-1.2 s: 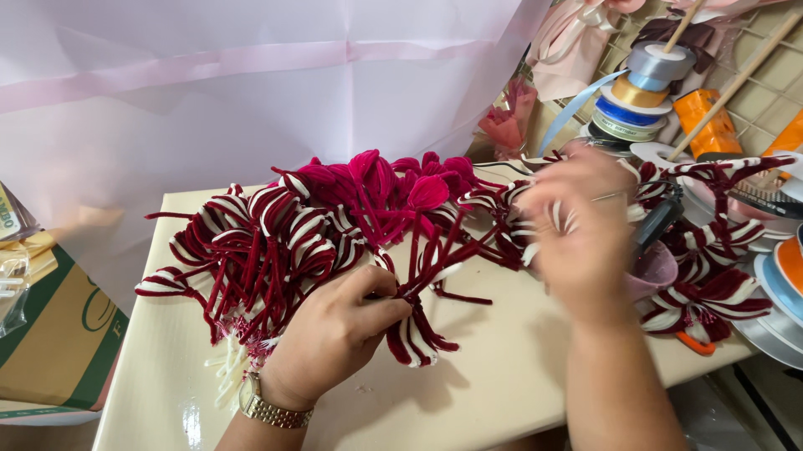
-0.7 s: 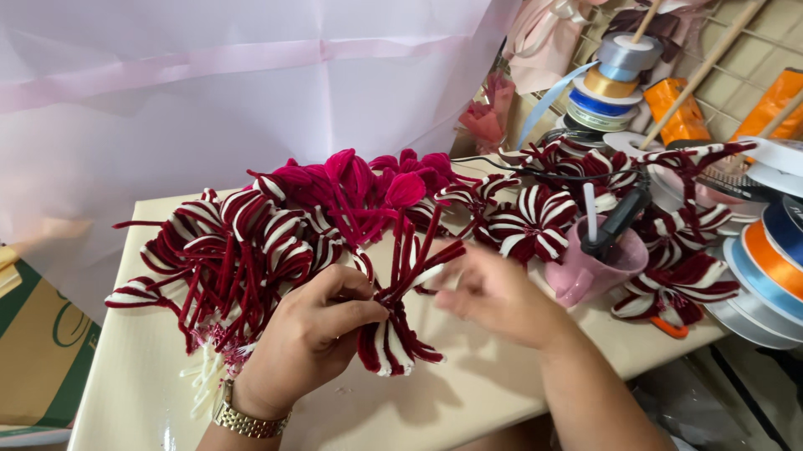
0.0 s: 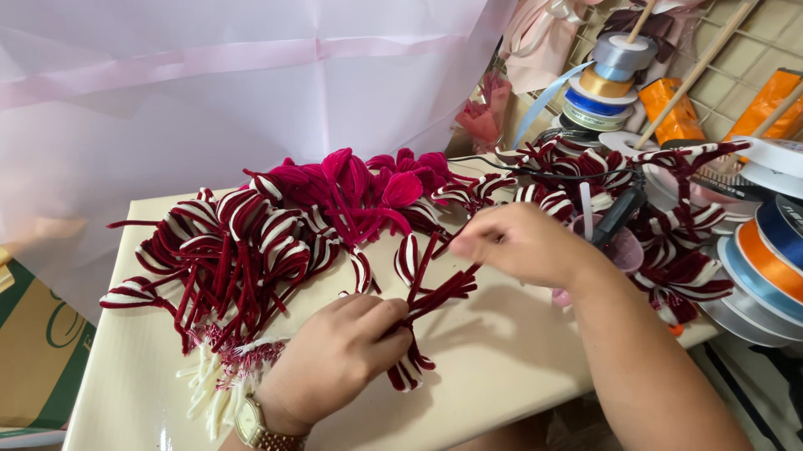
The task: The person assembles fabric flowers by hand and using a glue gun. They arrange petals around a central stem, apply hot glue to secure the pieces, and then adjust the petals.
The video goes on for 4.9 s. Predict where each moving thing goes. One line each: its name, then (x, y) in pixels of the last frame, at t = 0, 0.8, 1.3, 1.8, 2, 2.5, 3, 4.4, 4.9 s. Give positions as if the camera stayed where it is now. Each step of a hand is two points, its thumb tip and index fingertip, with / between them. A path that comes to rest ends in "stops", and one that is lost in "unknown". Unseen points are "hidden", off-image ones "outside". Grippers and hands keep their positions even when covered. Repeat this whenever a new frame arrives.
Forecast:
black hot glue gun: (615, 218) (615, 218) (615, 218) (615, 218) (615, 218) (615, 218) (615, 218) (599, 289) (524, 315)
left hand: (407, 337)/(395, 341) (382, 326)/(399, 323) (365, 324)/(386, 314) (391, 324)/(386, 308) (403, 327)/(388, 301) (417, 350)/(412, 353) (404, 358)/(407, 359) (397, 363)/(392, 375) (396, 364)/(390, 379)
right hand: (450, 253)/(454, 257) (557, 156)/(555, 162) (630, 240)/(595, 216) (490, 346)/(487, 283) (438, 334)/(442, 318) (427, 354)/(445, 357) (493, 388)/(489, 345) (571, 335)/(553, 316) (510, 359)/(533, 322)

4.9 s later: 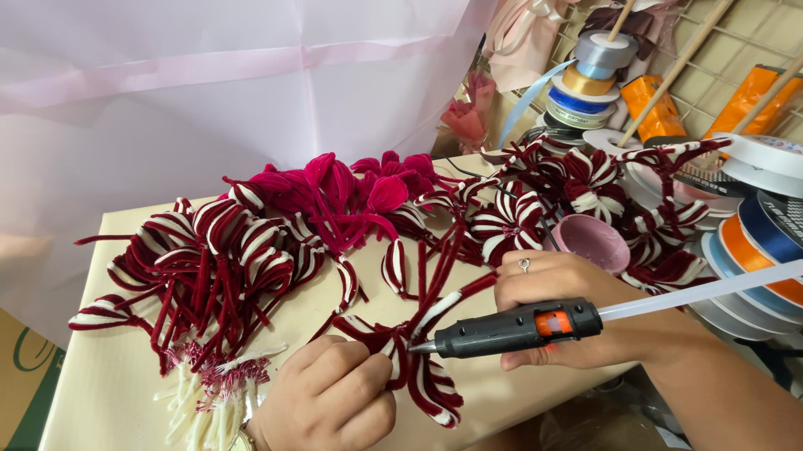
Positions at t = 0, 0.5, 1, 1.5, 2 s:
black hot glue gun: (514, 330) (510, 331) (507, 338) (518, 354) (506, 335)
right hand: (502, 374)/(524, 332) (495, 372)/(519, 331) (491, 380)/(520, 341) (496, 386)/(525, 363) (488, 371)/(524, 335)

